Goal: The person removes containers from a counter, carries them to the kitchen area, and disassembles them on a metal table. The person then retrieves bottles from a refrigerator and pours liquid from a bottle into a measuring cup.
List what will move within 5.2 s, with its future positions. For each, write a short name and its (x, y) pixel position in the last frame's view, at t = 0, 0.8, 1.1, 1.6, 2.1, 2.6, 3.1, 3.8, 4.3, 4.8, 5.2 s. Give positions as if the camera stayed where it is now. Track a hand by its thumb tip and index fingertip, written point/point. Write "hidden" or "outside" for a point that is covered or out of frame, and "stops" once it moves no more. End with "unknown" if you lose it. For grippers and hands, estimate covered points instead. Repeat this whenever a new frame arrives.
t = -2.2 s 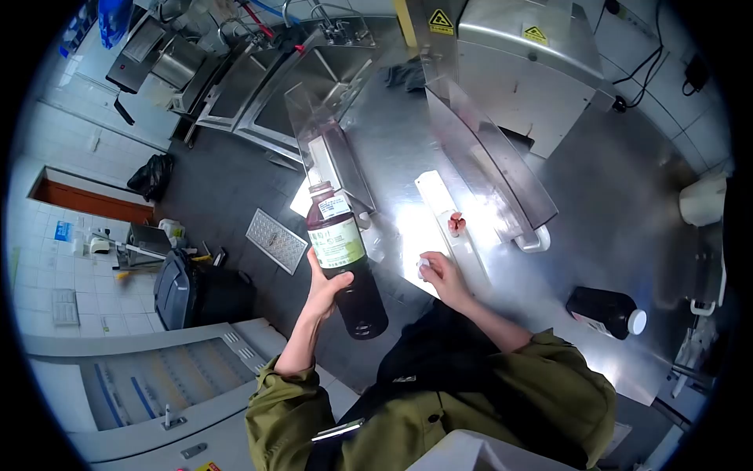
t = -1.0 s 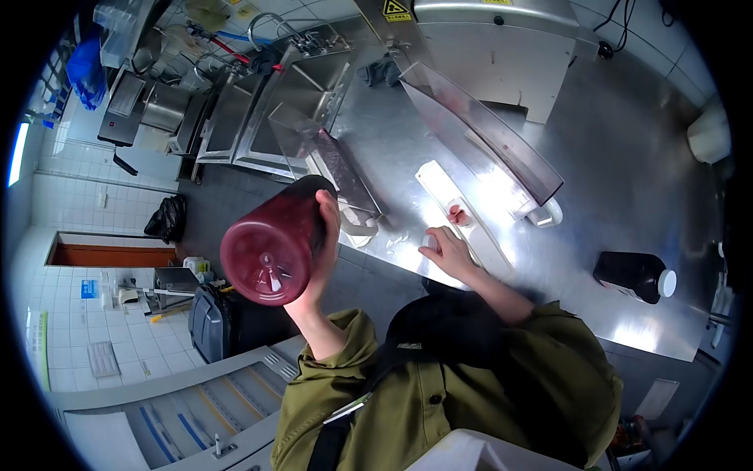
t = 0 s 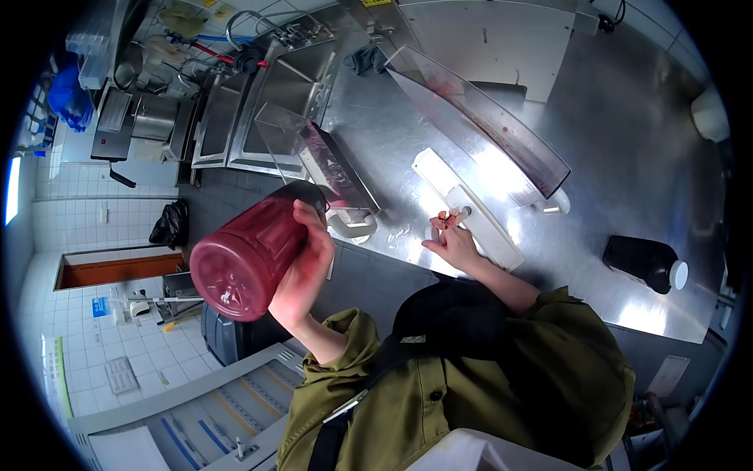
clear red juice bottle with green label: (261, 247) (259, 249) (258, 250) (254, 251) (256, 257) (257, 263) (259, 269) (309, 288) (337, 300) (403, 299) (557, 346)
white cap of the red juice bottle: (435, 234) (434, 234) (434, 233) (435, 232) (436, 232) (435, 231) (434, 232) (351, 182) (314, 234) (469, 300) (596, 401)
left hand: (276, 226)/(296, 203) (276, 229)/(297, 205) (269, 230)/(298, 205) (263, 239)/(278, 212) unknown
right hand: (426, 244)/(437, 225) (426, 244)/(441, 223) (426, 244)/(438, 223) (427, 245)/(432, 219) (426, 244)/(433, 215) (424, 243)/(433, 222) (425, 244)/(432, 224) (355, 193)/(348, 174) (327, 239)/(305, 226) (454, 294)/(458, 295) (599, 406)/(596, 406)

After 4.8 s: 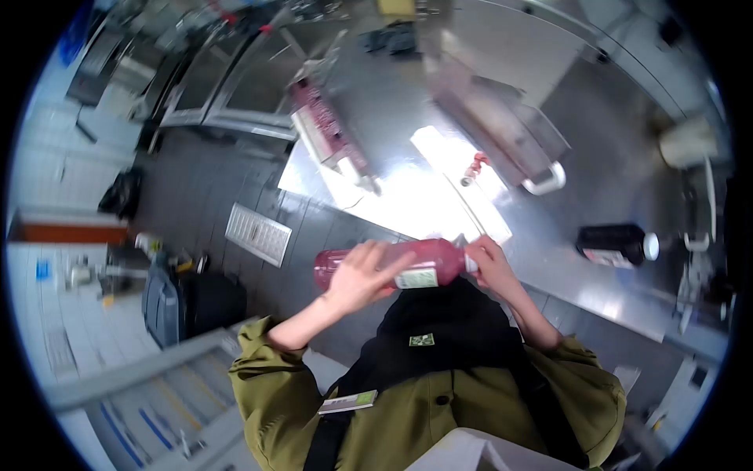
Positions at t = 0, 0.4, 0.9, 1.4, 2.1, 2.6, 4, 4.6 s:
clear red juice bottle with green label: (394, 265) (551, 315) (658, 251) (663, 237) stops
white cap of the red juice bottle: (471, 261) (598, 355) (678, 251) (686, 237) stops
dark square syrup bottle: (614, 245) (614, 245) (614, 245) (618, 243) (590, 247) (591, 243) (569, 279) (583, 252)
white cap of the dark syrup bottle: (651, 246) (651, 246) (651, 246) (647, 241) (626, 238) hidden hidden hidden
left hand: (388, 290)/(410, 255) (535, 335)/(570, 322) (609, 277)/(618, 213) (627, 266)/(623, 221) (606, 271)/(602, 226) (610, 266)/(604, 218) (573, 297)/(593, 263) (588, 275)/(601, 233)
right hand: (464, 248)/(462, 254) (609, 348)/(601, 355) (679, 249)/(687, 252) (638, 242)/(653, 239) (623, 236)/(632, 236) (627, 217)/(632, 214) (602, 306)/(611, 297) (613, 272)/(623, 256)

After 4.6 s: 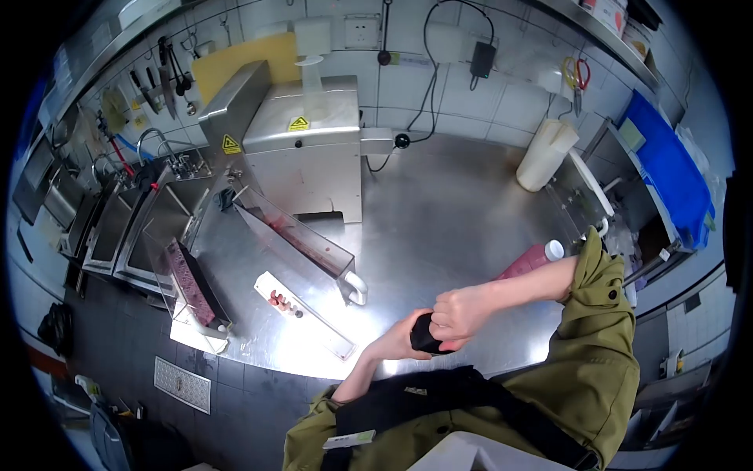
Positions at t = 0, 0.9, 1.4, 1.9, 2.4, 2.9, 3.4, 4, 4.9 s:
dark square syrup bottle: (428, 334) (430, 321) (435, 301) (433, 303) (425, 311) (408, 323) (403, 318) (397, 310) (400, 309)
white cap of the dark syrup bottle: hidden hidden hidden (459, 271) (452, 256) (450, 267) (449, 277) stops
clear plastic measuring cup: (535, 68) hidden hidden hidden hidden hidden (523, 64) (636, 164) (616, 394)
left hand: (433, 355)/(432, 311) (429, 345)/(430, 298) (447, 314)/(418, 286) (439, 321)/(414, 286) (439, 328)/(409, 296) (431, 336)/(387, 306) (430, 329)/(384, 301) (418, 328)/(372, 301) (415, 317)/(380, 298)
right hand: (443, 344)/(447, 325) (444, 325)/(446, 304) (435, 289)/(440, 275) (465, 248)/(446, 264) (454, 253)/(456, 250) (458, 243)/(467, 239) (537, 48)/(547, 46) (667, 171)/(666, 174) (629, 419)/(620, 417)

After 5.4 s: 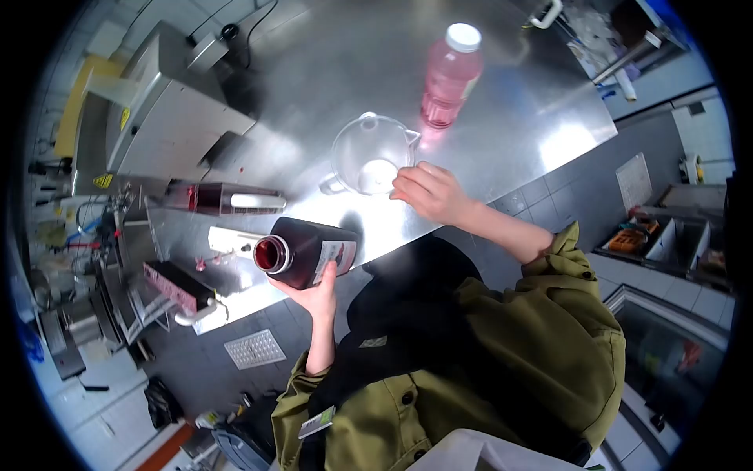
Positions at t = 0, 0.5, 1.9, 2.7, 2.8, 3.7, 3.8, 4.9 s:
dark square syrup bottle: (308, 253) (334, 248) (317, 251) (318, 252) (316, 250) (317, 250) (316, 251) (324, 236)
clear plastic measuring cup: (374, 159) (360, 153) stops
left hand: (331, 262)/(265, 259) (348, 274)/(294, 224) (321, 238)/(304, 205) (327, 237)/(310, 204) (325, 235)/(308, 205) (319, 239)/(303, 210) (320, 240)/(304, 212) (329, 257)/(304, 216)
right hand: (398, 198)/(401, 184) (369, 289)/(353, 220) (333, 272)/(301, 245) (327, 270)/(298, 246) (325, 268)/(299, 242) (329, 271)/(303, 245) (326, 272)/(302, 245) (338, 274)/(339, 225)

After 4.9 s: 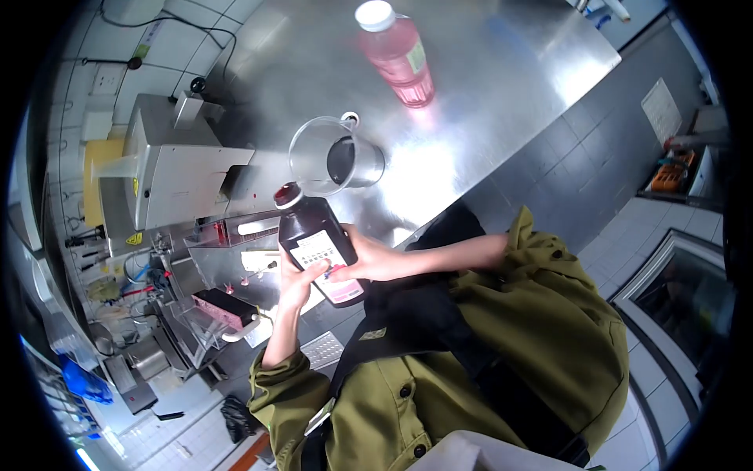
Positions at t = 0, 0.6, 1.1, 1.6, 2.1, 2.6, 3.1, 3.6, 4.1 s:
dark square syrup bottle: (319, 245) (331, 242) (323, 259) (323, 262) (325, 264) (333, 266) (425, 293) (535, 207) (517, 98)
white cap of the dark syrup bottle: (349, 120) (355, 156) (364, 211) (303, 273) (305, 261) (351, 276) (394, 288) (513, 179) hidden
stainless steel refrigerator door: hidden hidden hidden hidden hidden hidden (553, 136) (610, 156) (623, 146)
left hand: (326, 264)/(300, 230) (360, 250)/(300, 252) (355, 272)/(288, 264) (350, 271)/(295, 258) (352, 271)/(297, 261) (357, 267)/(308, 261) (438, 298)/(378, 297) (539, 208)/(512, 186) (515, 88)/(495, 86)
right hand: (334, 278)/(333, 231) (359, 132)/(343, 119) (364, 237)/(353, 201) (314, 291)/(293, 273) (307, 282)/(292, 258) (306, 286)/(302, 271) (501, 159)/(498, 151) (621, 223)/(620, 227) (664, 206)/(669, 202)

